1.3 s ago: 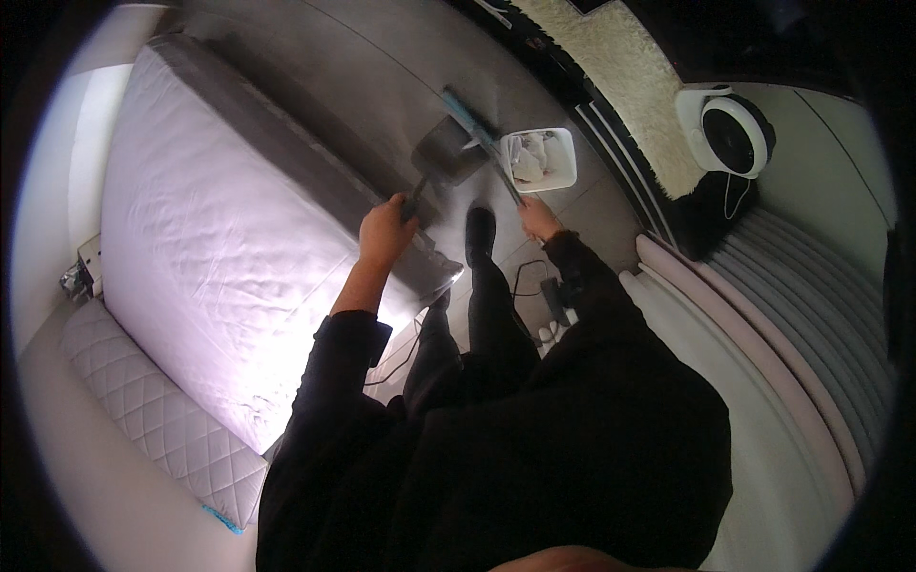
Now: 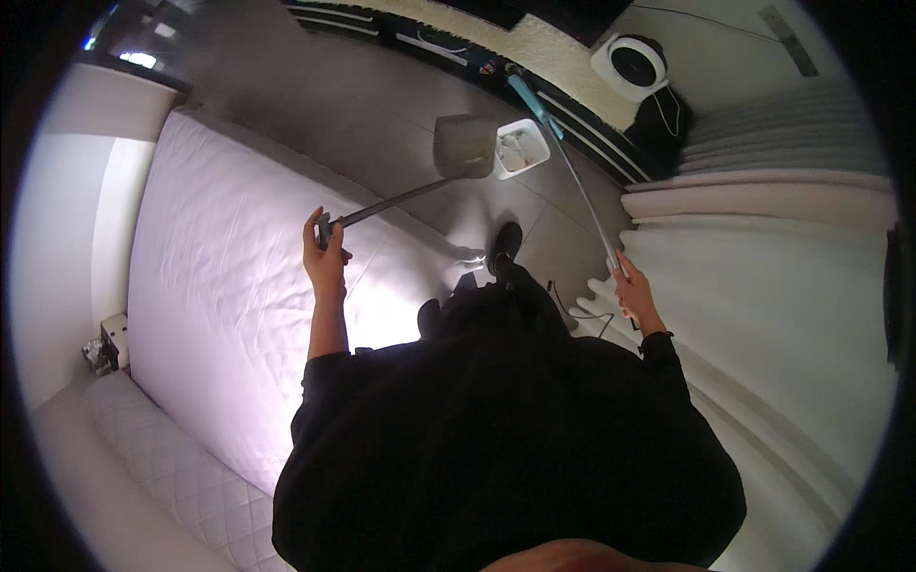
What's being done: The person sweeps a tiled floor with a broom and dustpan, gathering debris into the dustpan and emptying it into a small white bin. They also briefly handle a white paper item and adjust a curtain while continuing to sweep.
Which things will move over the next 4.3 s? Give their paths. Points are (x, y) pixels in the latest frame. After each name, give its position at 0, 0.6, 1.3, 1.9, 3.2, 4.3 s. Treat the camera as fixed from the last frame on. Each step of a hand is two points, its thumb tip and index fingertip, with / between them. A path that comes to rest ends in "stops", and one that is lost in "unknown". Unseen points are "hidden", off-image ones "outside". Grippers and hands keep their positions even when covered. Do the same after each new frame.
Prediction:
broom with blue head and metal handle: (555, 139) (600, 163) (596, 166) (588, 188) (549, 203) (538, 199)
gray long-handled dustpan: (464, 149) (537, 144) (540, 138) (479, 148) (432, 125) (432, 120)
left hand: (340, 226)/(323, 210) (403, 231)/(410, 231) (396, 229)/(395, 229) (377, 192)/(366, 174) (377, 56)/(388, 48) (514, 127)/(515, 128)
right hand: (616, 272)/(616, 255) (633, 306)/(638, 286) (633, 309)/(640, 288) (624, 335)/(631, 342) (555, 311)/(559, 314) (550, 287)/(557, 295)

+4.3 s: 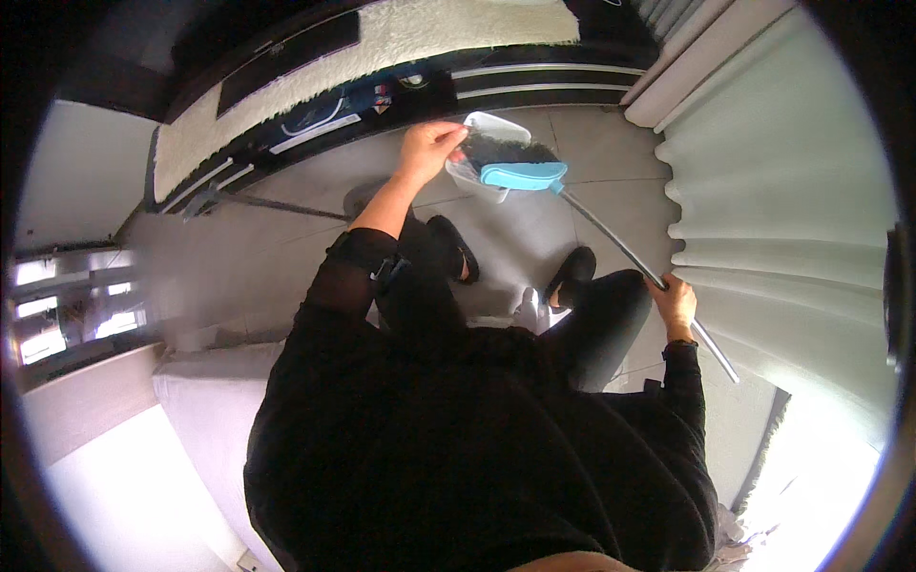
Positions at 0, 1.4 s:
broom with blue head and metal handle: (560, 193) (579, 198)
left hand: (459, 133)/(461, 133) (510, 161)/(498, 156)
right hand: (653, 287)/(667, 289) (668, 277)/(676, 276)

